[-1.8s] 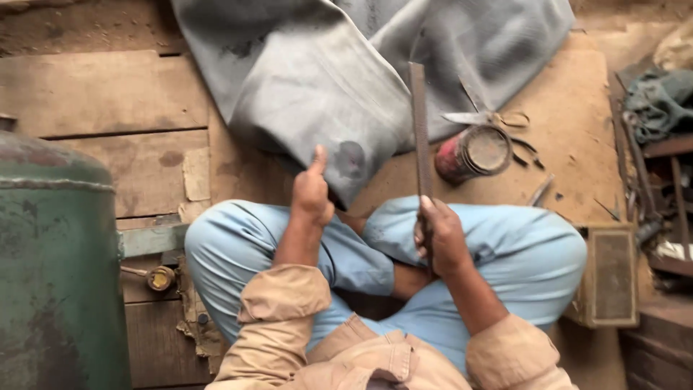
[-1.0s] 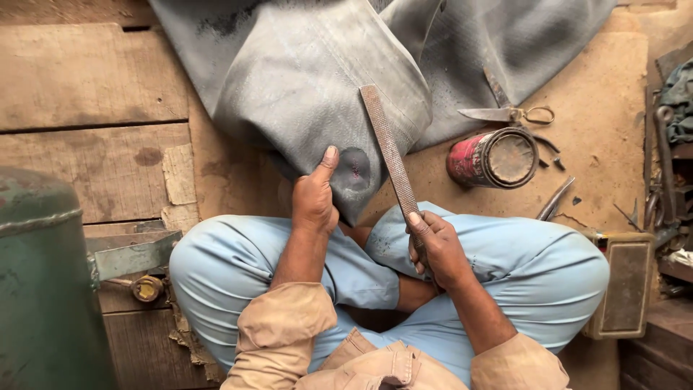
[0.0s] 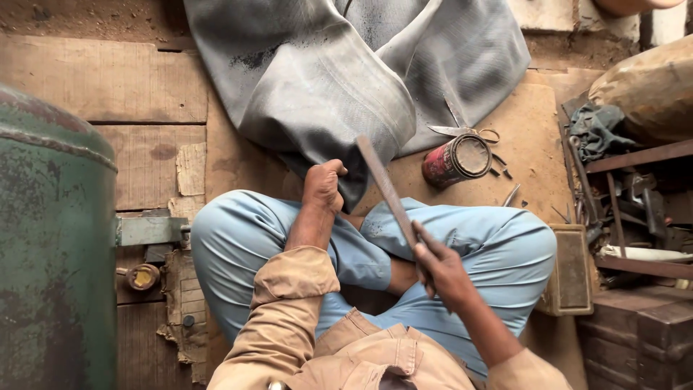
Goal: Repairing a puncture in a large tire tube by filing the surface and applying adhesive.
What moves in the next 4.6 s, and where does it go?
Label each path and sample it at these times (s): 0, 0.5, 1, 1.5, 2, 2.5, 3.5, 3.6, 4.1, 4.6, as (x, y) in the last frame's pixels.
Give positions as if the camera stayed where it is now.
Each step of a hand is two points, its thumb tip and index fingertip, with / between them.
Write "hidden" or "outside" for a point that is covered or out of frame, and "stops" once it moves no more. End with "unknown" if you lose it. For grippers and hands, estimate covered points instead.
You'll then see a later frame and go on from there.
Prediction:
long flat metal file: (397, 209) (389, 157) (375, 117) (363, 125) (381, 178) (388, 203) (367, 120) (382, 156) (370, 129) (352, 138)
right hand: (413, 241)/(409, 219) (404, 192)/(406, 172) (388, 167)/(390, 147) (377, 169)/(380, 149) (394, 213)/(394, 194) (398, 224)/(398, 206) (379, 166)/(383, 146) (393, 192)/(397, 169) (379, 167)/(381, 148) (365, 179)/(367, 157)

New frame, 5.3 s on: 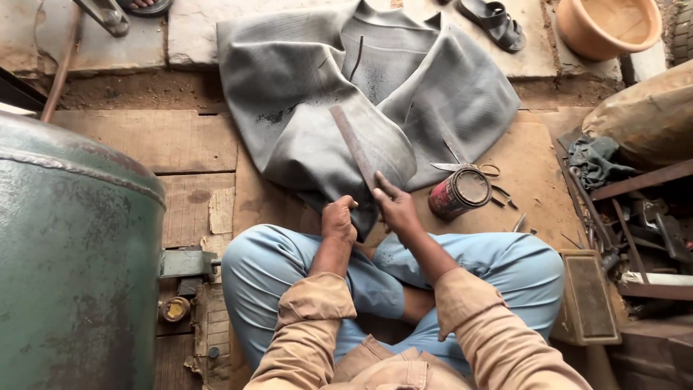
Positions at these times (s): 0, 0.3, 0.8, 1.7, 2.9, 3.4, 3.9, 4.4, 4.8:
long flat metal file: (363, 164) (391, 224) (380, 184) (386, 210) (395, 225) (392, 159) (395, 166) (397, 158) (400, 169)
large grey rubber tire tube: (355, 108) (352, 106) (352, 105) (353, 121) (351, 120) (357, 116) (357, 132) (359, 131) (364, 134)
left hand: (355, 202)/(353, 201) (356, 201)/(353, 198) (355, 200)/(355, 202) (356, 201)/(354, 199) (356, 200)/(357, 202) (362, 195)/(364, 193) (346, 185)/(353, 191) (339, 179)/(349, 181) (344, 183)/(349, 185)
right hand: (379, 199)/(380, 182) (409, 255)/(408, 235) (398, 217)/(399, 200) (403, 243)/(402, 225) (410, 251)/(408, 231) (406, 185)/(406, 169) (409, 191)/(404, 194) (421, 179)/(412, 191) (416, 188)/(406, 193)

